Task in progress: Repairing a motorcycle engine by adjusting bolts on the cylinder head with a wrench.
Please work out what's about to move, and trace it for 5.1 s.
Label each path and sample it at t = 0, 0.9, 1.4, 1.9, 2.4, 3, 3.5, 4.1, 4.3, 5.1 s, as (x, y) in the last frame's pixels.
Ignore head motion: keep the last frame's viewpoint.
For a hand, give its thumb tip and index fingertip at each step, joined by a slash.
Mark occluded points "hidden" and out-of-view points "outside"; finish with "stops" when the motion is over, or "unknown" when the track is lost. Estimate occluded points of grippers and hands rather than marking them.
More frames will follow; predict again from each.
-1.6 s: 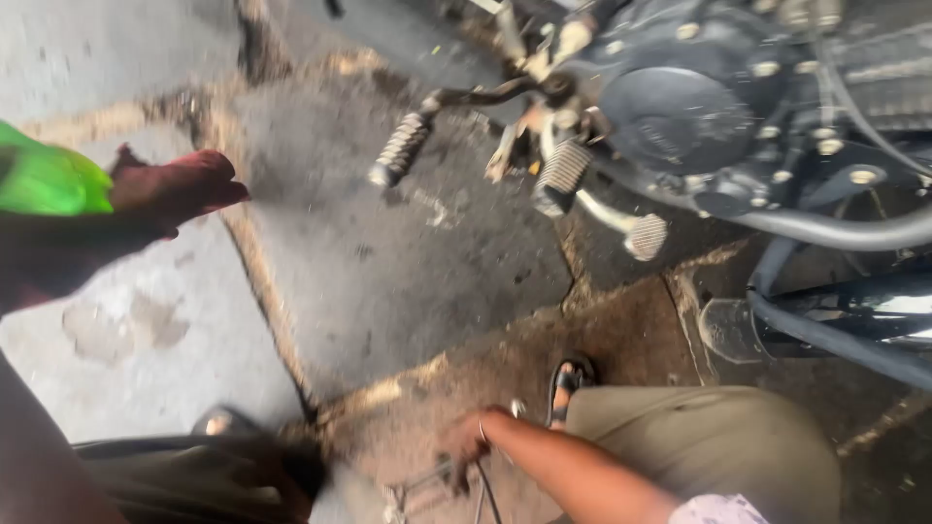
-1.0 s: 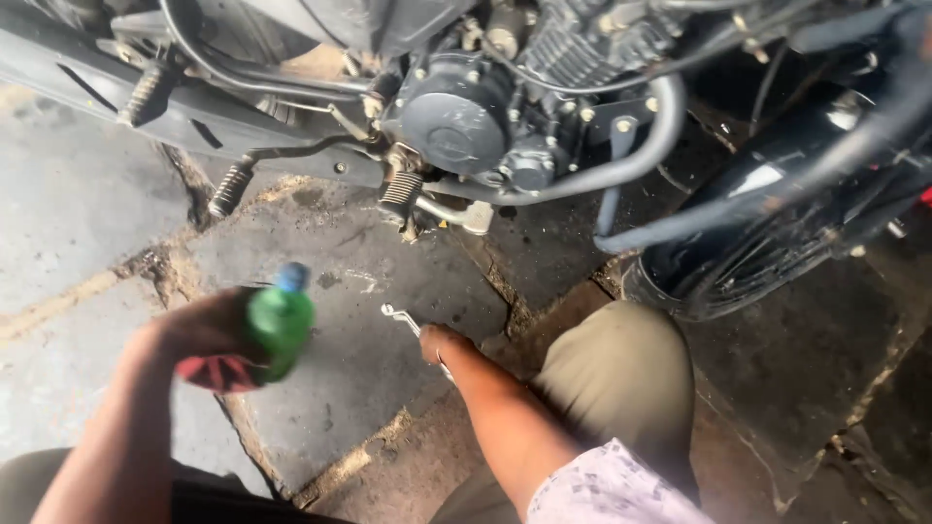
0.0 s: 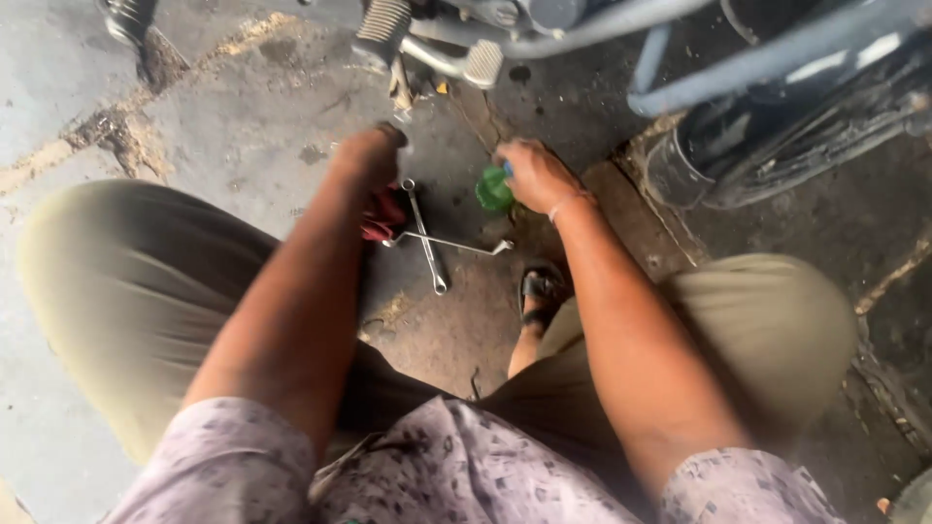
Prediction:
green plastic bottle: (495, 186) hidden hidden (442, 200) stops
red cloth rag: (383, 214) (256, 155) (358, 167) (439, 127) (454, 114) (436, 79) outside (427, 355) stops
large ring wrench: (424, 237) (424, 237) (424, 237) (424, 237) (424, 237) (424, 237) (424, 237) (424, 237) (424, 237) (434, 255)
left hand: (383, 160)/(394, 130) (272, 44)/(311, 29) (363, 12)/outside outside outside outside outside outside outside outside
right hand: (504, 175)/(496, 159) (378, 237)/(359, 140) (384, 50)/outside outside outside outside outside (442, 352)/(443, 339) (427, 349)/(429, 329) (501, 268)/(503, 210)

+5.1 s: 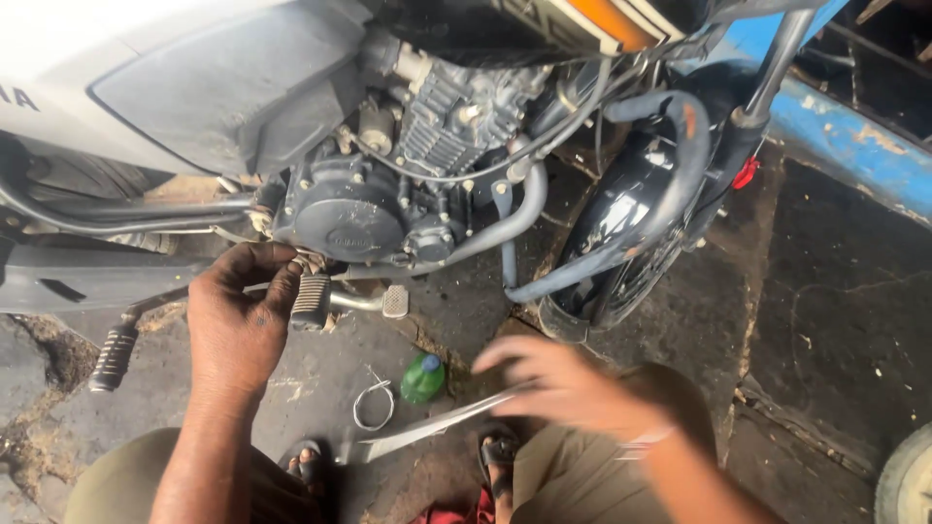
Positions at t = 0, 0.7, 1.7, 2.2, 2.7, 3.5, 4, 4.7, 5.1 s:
large ring wrench: (430, 426) (470, 375) (436, 189) (443, 189) (446, 185) (443, 191) (441, 179) stops
left hand: (298, 270)/(295, 258) (388, 234)/(382, 199) (386, 196)/(384, 191) (429, 232)/(427, 242) (429, 231)/(429, 238) (391, 213)/(404, 223) (389, 207)/(402, 219) (380, 199)/(393, 210) (373, 196)/(386, 205)
right hand: (489, 420)/(477, 379) (480, 310)/(448, 306) (446, 172)/(434, 173) stops

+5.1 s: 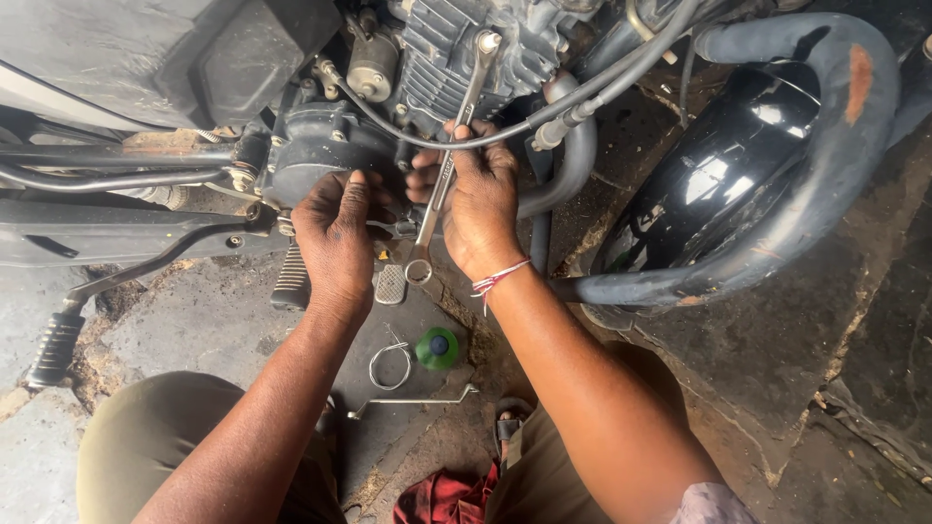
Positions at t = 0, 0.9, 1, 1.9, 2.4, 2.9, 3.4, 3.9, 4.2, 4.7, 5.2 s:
large ring wrench: (451, 156) (472, 154) (490, 162) (451, 160) (527, 150) (501, 173) (493, 173) (492, 181) (541, 121) (539, 128) (530, 138)
spark plug: (489, 41) (477, 50) (490, 50) (506, 52) (510, 54) (498, 58) (504, 58) (509, 58) (505, 42) (511, 49) (514, 44)
left hand: (360, 173)/(378, 184) (417, 180)/(356, 159) (385, 164)/(331, 158) (302, 195)/(291, 187) (283, 196)/(271, 189) (254, 201)/(243, 189) (206, 197)/(183, 198) (153, 216)/(120, 204) (144, 207)/(120, 194) (171, 207)/(157, 190) (174, 209)/(156, 192)
right hand: (459, 127)/(448, 131) (473, 143)/(457, 144) (486, 147)/(468, 147) (467, 124)/(444, 137) (519, 136)/(508, 154) (497, 133)/(488, 152) (516, 122)/(497, 141) (516, 122)/(495, 142) (541, 116)/(537, 132) (543, 125)/(538, 132) (524, 131)/(512, 145)

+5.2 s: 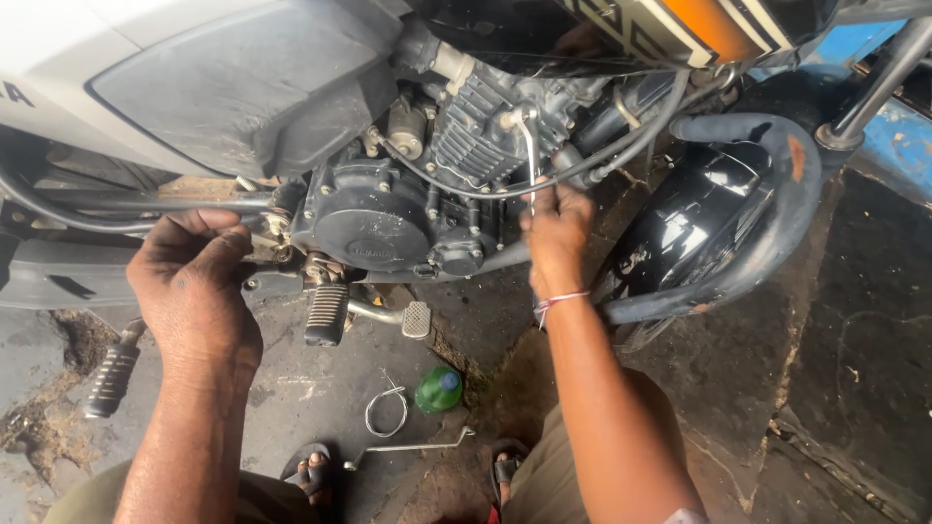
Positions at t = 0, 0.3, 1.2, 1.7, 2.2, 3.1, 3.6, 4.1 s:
large ring wrench: (533, 189) (508, 205) (479, 218) (503, 189) (484, 219) (465, 211) stops
spark plug: (524, 115) (507, 114) (507, 127) (489, 121) (496, 116) (498, 116) (504, 120) (506, 118)
left hand: (242, 234)/(232, 219) (244, 236)/(235, 219) (244, 239)/(237, 227) (275, 242)/(269, 229) (270, 256)/(260, 246) (350, 243)/(350, 229) (346, 236)/(348, 210) (341, 235)/(344, 207)
right hand: (528, 183)/(517, 195) (513, 177)/(506, 190) (494, 184)/(478, 196) (494, 184)/(483, 195) (495, 186)/(481, 195) (478, 169)/(463, 190) (479, 172)/(463, 188) (483, 187)/(478, 190)

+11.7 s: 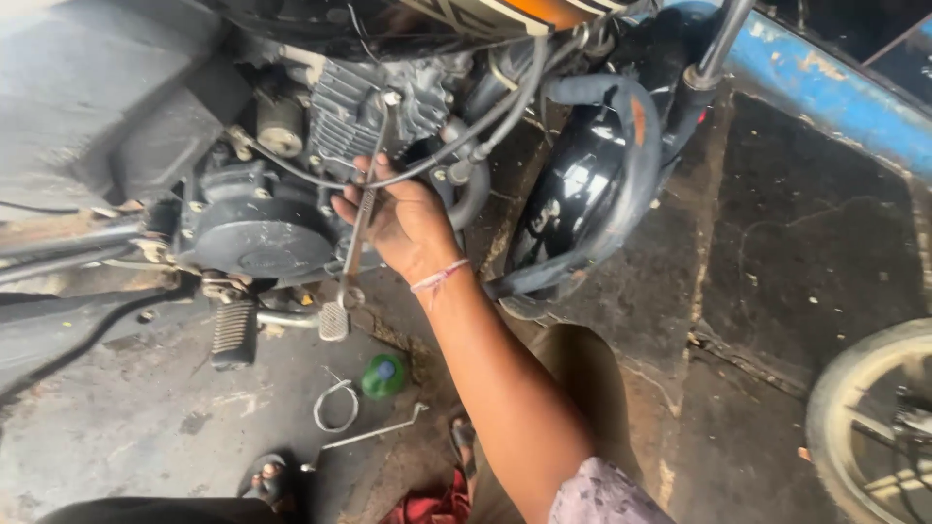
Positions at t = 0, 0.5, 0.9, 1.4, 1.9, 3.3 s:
large ring wrench: (367, 199) (393, 189) (423, 157) (431, 347) (439, 360) (457, 330)
right hand: (383, 161)/(365, 169) (397, 152)/(387, 172) (423, 149)/(422, 161) (438, 303)/(421, 321) (437, 316)/(422, 341) (475, 318)/(457, 350)

